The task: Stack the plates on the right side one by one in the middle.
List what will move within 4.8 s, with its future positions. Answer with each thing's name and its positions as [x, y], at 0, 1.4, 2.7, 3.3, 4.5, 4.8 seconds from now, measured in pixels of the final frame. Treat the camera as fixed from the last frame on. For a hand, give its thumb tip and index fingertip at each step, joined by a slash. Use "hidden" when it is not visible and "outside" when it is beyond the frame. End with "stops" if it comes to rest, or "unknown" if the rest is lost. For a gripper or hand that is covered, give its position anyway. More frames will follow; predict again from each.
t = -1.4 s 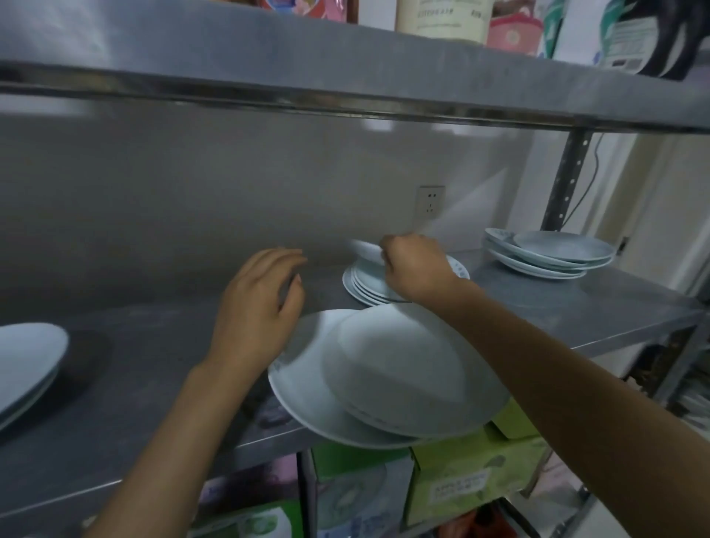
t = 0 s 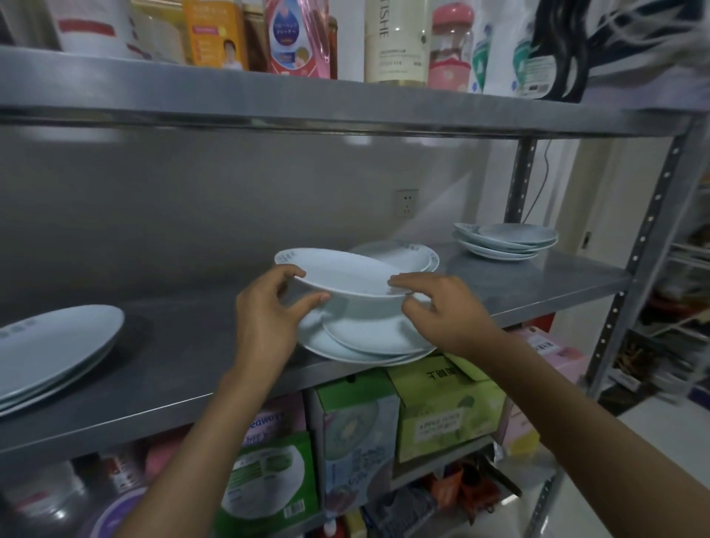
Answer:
large white oval plate: [344, 273] [356, 313] [361, 316] stops
small white oval plate: [392, 257] [392, 257] [392, 257] [382, 238] [170, 264] [48, 293]
left hand: [327, 295]/[308, 275] [298, 308]/[291, 284] [402, 234]/[388, 238] [368, 231]/[366, 210] [194, 288]/[183, 284] [90, 325]/[77, 324]
right hand: [405, 298]/[389, 283] [398, 265]/[393, 275] [435, 274]/[423, 277] [419, 231]/[424, 237] [285, 257]/[274, 241] [202, 318]/[188, 296]

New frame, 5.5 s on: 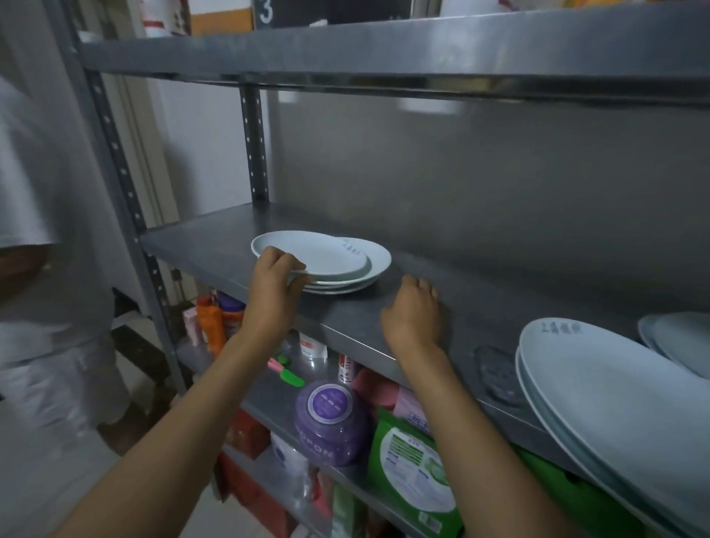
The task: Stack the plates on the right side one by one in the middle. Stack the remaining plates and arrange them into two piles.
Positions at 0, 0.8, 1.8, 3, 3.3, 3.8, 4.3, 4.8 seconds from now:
small white oval plate: [309, 253] [336, 255] stops
large white oval plate: [686, 342] [686, 342] [686, 342] outside outside outside outside outside
left hand: [304, 277]/[302, 269] [323, 269]/[338, 248] outside outside outside outside outside outside
right hand: [392, 306]/[405, 286] [409, 272]/[410, 251] outside outside outside outside outside outside

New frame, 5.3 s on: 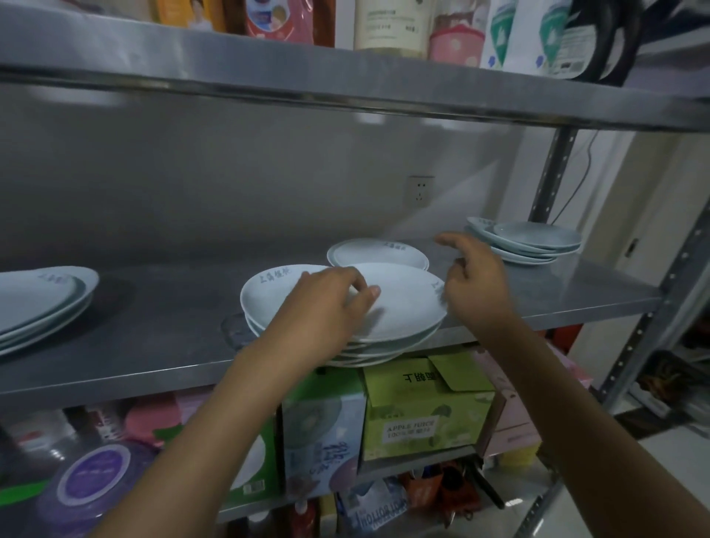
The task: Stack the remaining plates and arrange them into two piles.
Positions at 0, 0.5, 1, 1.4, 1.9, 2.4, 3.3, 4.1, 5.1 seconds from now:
small white oval plate: [378, 254] [378, 254] [378, 254] [380, 254] [380, 216] [266, 221] [25, 258] [62, 283] [32, 284]
left hand: [380, 282]/[371, 294] [368, 241]/[363, 220] [369, 238]/[363, 217] [364, 236]/[354, 232] [337, 233]/[328, 217] [231, 222]/[225, 210] outside outside [268, 237]/[265, 203]
right hand: [464, 269]/[439, 233] [443, 251]/[423, 244] [406, 289]/[406, 289] [419, 277]/[405, 279] [412, 214]/[409, 222] [297, 220]/[289, 222] [127, 302]/[121, 247] [123, 330]/[121, 283] [341, 228]/[322, 186]

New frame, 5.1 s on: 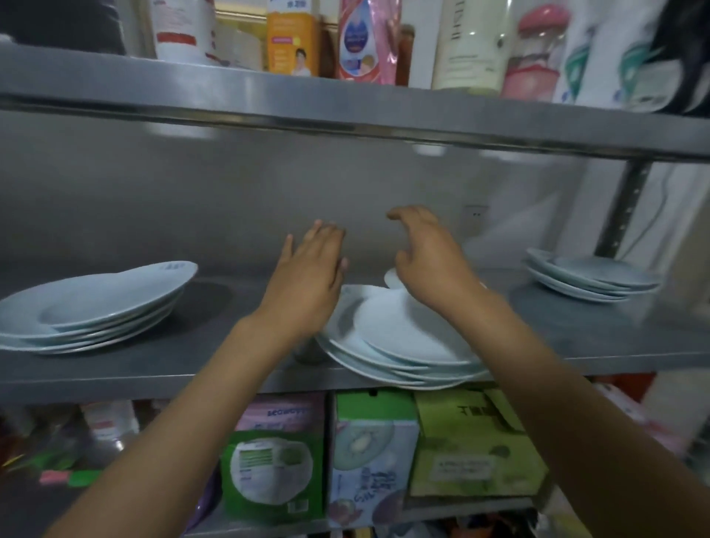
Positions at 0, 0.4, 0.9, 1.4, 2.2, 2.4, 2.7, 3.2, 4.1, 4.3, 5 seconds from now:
large white oval plate: [394, 278] [394, 278] [451, 274] [480, 235] [417, 259] [401, 273] [385, 289] [380, 308] [367, 312] stops
left hand: [341, 255]/[339, 224] [428, 252]/[421, 229] [430, 249]/[426, 231] [418, 238]/[427, 219] [408, 286]/[398, 278] [395, 301]/[385, 293] [378, 329]/[369, 320] [366, 348]/[365, 340] [498, 314]/[492, 287] [547, 313]/[543, 283] [630, 296]/[621, 267]
right hand: [409, 250]/[393, 210] [501, 271]/[484, 256] [474, 309]/[467, 311] [498, 256]/[494, 259] [467, 291]/[462, 279] [488, 306]/[478, 267] [522, 307]/[520, 267] [516, 313]/[521, 279] [537, 312]/[538, 274] [567, 308]/[567, 275] [663, 290]/[653, 274]

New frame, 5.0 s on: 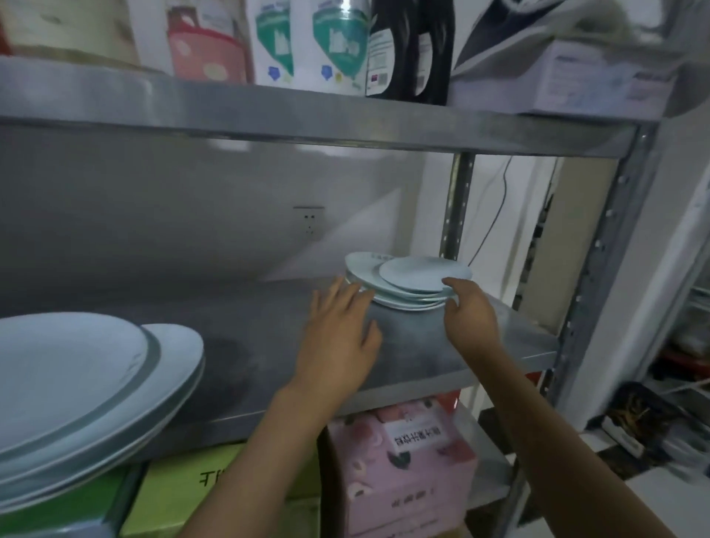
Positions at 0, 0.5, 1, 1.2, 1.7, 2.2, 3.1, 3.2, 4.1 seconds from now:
small white oval plate: [424, 273] [426, 273] [406, 247] [365, 232] [108, 230] outside outside outside outside
left hand: [373, 320]/[372, 283] [383, 316]/[383, 289] [372, 303]/[369, 267] [341, 279]/[339, 233] [61, 293]/[52, 248] outside outside outside outside
right hand: [453, 299]/[447, 280] [452, 298]/[444, 283] [434, 274]/[428, 260] [403, 261]/[393, 248] [160, 266]/[140, 252] outside outside outside outside

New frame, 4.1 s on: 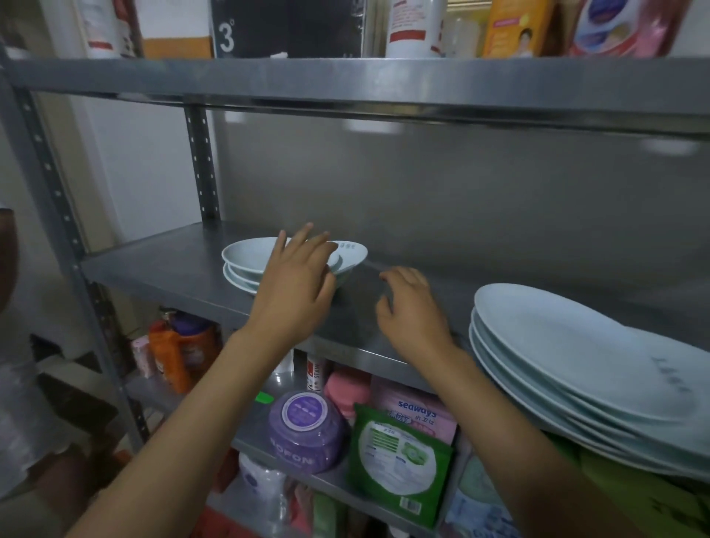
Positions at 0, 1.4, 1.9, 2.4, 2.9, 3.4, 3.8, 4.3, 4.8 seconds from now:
large white oval plate: outside outside outside outside outside outside outside [690, 364] [662, 363]
left hand: [325, 268]/[332, 247] outside outside outside outside outside outside outside outside
right hand: [387, 298]/[384, 274] outside outside outside outside outside outside outside outside

